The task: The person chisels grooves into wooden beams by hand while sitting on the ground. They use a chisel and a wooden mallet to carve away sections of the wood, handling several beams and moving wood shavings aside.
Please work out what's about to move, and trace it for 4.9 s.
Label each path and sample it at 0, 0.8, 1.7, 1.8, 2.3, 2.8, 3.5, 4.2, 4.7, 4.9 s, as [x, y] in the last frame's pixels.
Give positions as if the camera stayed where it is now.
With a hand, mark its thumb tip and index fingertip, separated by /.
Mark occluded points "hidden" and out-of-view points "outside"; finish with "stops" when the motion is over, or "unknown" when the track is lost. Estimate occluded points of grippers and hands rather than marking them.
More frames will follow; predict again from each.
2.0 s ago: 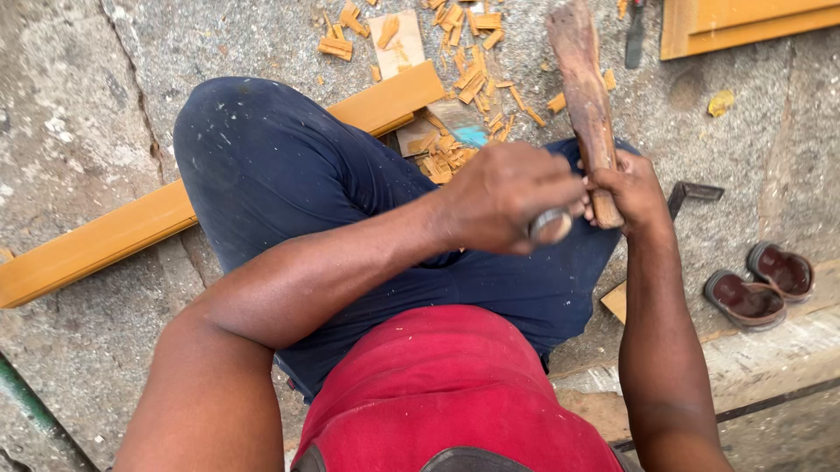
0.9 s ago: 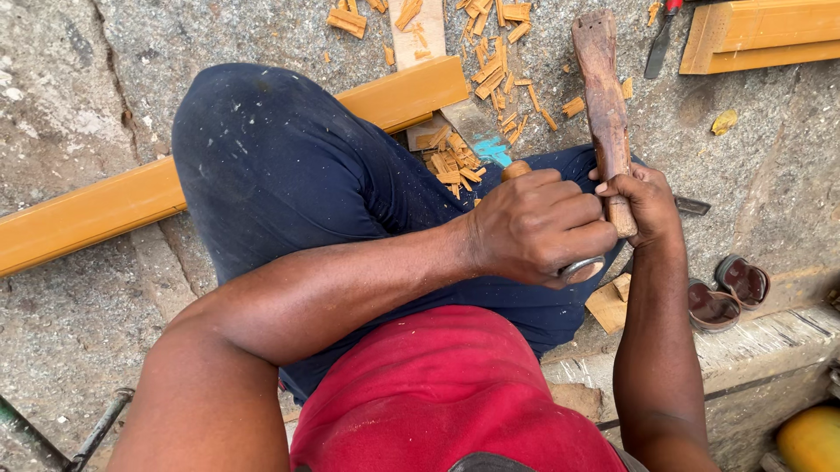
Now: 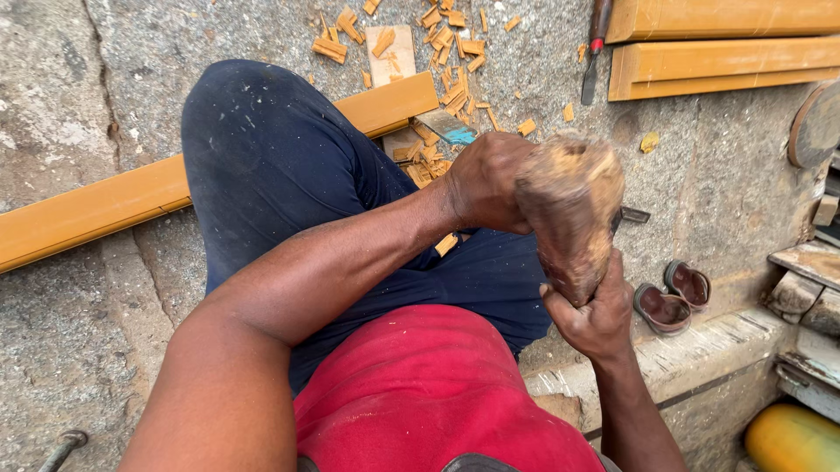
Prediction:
wide chisel with blue blade and wooden handle: [479, 152] hidden [450, 176] [447, 183] [463, 170] [450, 156] [488, 166] [509, 211] [510, 207] [516, 205]
wooden club mallet: [574, 223] [540, 166] [557, 184] [548, 185] [548, 169] [549, 164] [491, 187] [507, 174] [510, 165] [509, 162]
left hand: [556, 205]/[555, 176] [523, 145]/[519, 123] [490, 148]/[478, 86] [493, 147]/[486, 95] [513, 151]/[502, 108] [506, 133]/[498, 111] [543, 150]/[509, 147] [571, 244]/[553, 230] [579, 240]/[558, 222] [588, 237]/[570, 215]
right hand: [552, 290]/[591, 255] [556, 265]/[596, 225] [558, 262]/[603, 209] [555, 272]/[583, 218] [553, 261]/[581, 219] [558, 260]/[584, 225] [483, 215]/[501, 202] [530, 211]/[536, 170] [519, 202]/[528, 173] [529, 194]/[530, 178]

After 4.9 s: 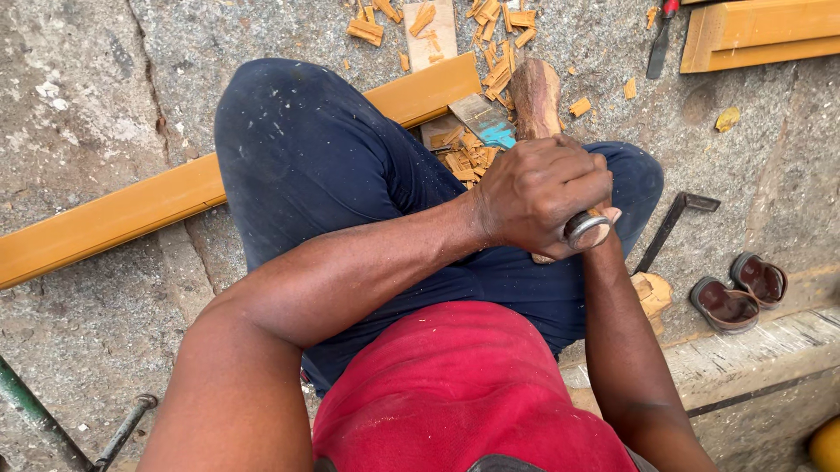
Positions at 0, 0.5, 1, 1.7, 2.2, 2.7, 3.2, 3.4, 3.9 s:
wide chisel with blue blade and wooden handle: [534, 177] [536, 177] [541, 175] [537, 160] [538, 155] [541, 155] [538, 142] [533, 150] [551, 160]
wooden club mallet: [538, 128] [543, 128] [584, 125] outside outside outside outside [696, 215] [685, 215]
left hand: [613, 220]/[595, 192] [610, 227]/[589, 199] [614, 224]/[603, 192] [629, 207]/[601, 191] [633, 210]/[602, 185] [630, 198]/[598, 181] [637, 178]/[608, 167] [618, 191]/[621, 159] [638, 224]/[620, 189]
right hand: [557, 166]/[560, 148] [571, 170]/[563, 168] [604, 160]/[621, 124] outside outside outside [820, 348]/outside [645, 279]/[697, 233] [652, 235]/[673, 208]

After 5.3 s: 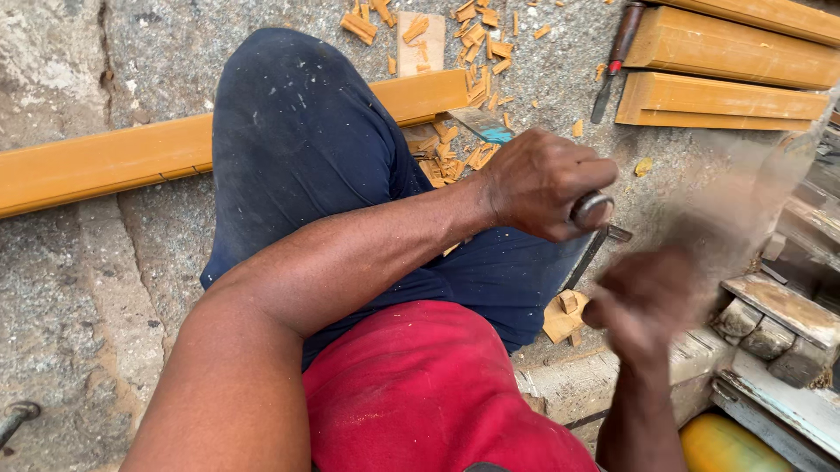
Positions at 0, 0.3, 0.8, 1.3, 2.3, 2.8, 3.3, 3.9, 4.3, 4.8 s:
wide chisel with blue blade and wooden handle: [533, 160] [525, 147] [489, 126] [413, 113] [523, 140] [523, 131] [518, 111] hidden hidden hidden
wooden club mallet: [696, 249] [764, 312] [649, 232] [710, 202] [465, 207] stops
left hand: [590, 206]/[584, 182] [601, 178]/[583, 165] [520, 145]/[526, 117] [437, 100]/[436, 106] [554, 147]/[532, 139] [558, 134]/[538, 128] [544, 130]/[529, 118] [470, 101]/[470, 79] [459, 93]/[466, 63] [448, 81]/[465, 42]
right hand: [595, 286]/[639, 250] [648, 327]/[719, 280] [590, 261]/[662, 212] [624, 266]/[689, 228] [469, 196]/[489, 172] [639, 222]/[636, 206] unknown

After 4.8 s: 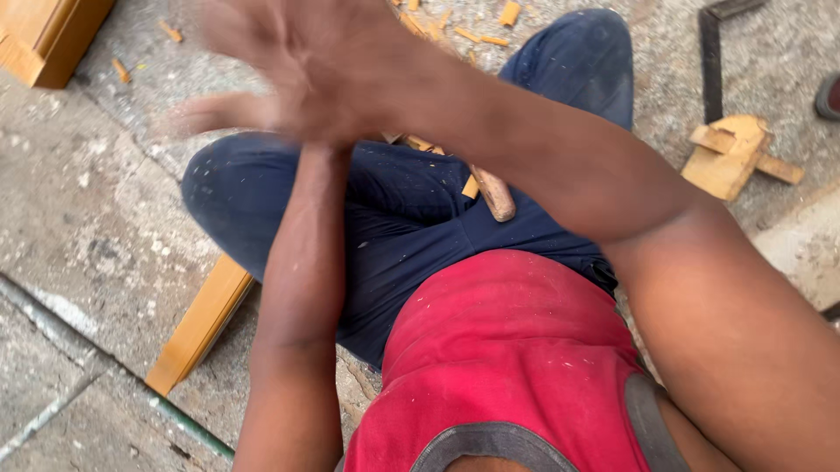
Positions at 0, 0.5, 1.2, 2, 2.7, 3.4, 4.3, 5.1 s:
wide chisel with blue blade and wooden handle: hidden [357, 70] [459, 2] [470, 14] [486, 12] [431, 0] [269, 47] [259, 54]
long orange wooden beam: [226, 283] [226, 283] [204, 295] [226, 272] [195, 302] [210, 246] stops
left hand: [359, 71]/[345, 33] [298, 21]/[298, 27] [251, 222]/[236, 201] [281, 203]/[273, 187] [250, 190]/[249, 180] [165, 163]/[160, 148] [285, 24]/[279, 41] [310, 38]/[309, 50]
right hand: [237, 138]/[240, 54] [396, 91]/[387, 57] [447, 36]/[443, 22] [453, 40]/[449, 26] [464, 40]/[461, 30] [408, 52]/[394, 11] outside [251, 147]/[275, 132]

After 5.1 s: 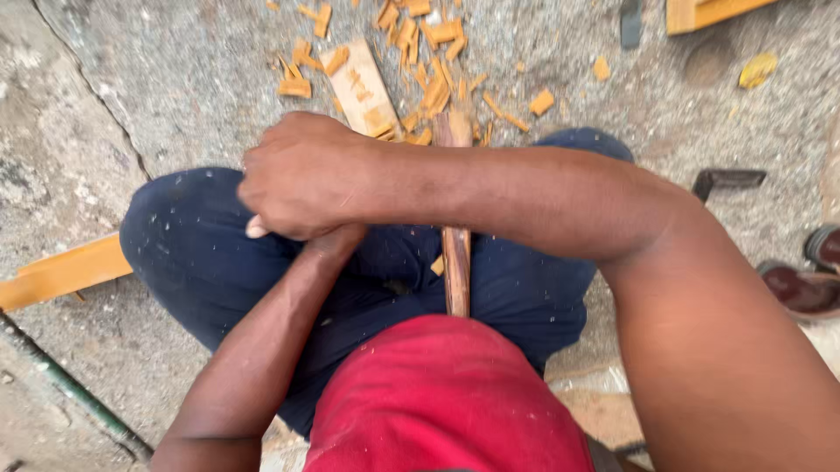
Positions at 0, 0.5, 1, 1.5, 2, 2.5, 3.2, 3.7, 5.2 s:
wide chisel with blue blade and wooden handle: [316, 159] [306, 168] [339, 178] [352, 165] [364, 152] [376, 140] [590, 55] [638, 47] [462, 166]
wooden club mallet: [455, 236] [455, 236] [455, 236] [455, 236] [455, 236] [455, 236] [455, 236] [455, 236] [681, 242]
long orange wooden beam: [102, 258] [102, 258] [102, 258] [102, 258] [102, 258] [102, 258] [285, 105] [275, 129] [157, 239]
left hand: [380, 118]/[370, 127] [350, 145]/[335, 163] [398, 159]/[365, 177] [390, 150]/[367, 156] [376, 163]/[355, 168] [424, 174]/[388, 123] [380, 84]/[370, 71] [401, 114]/[366, 35] [521, 229]/[528, 236]

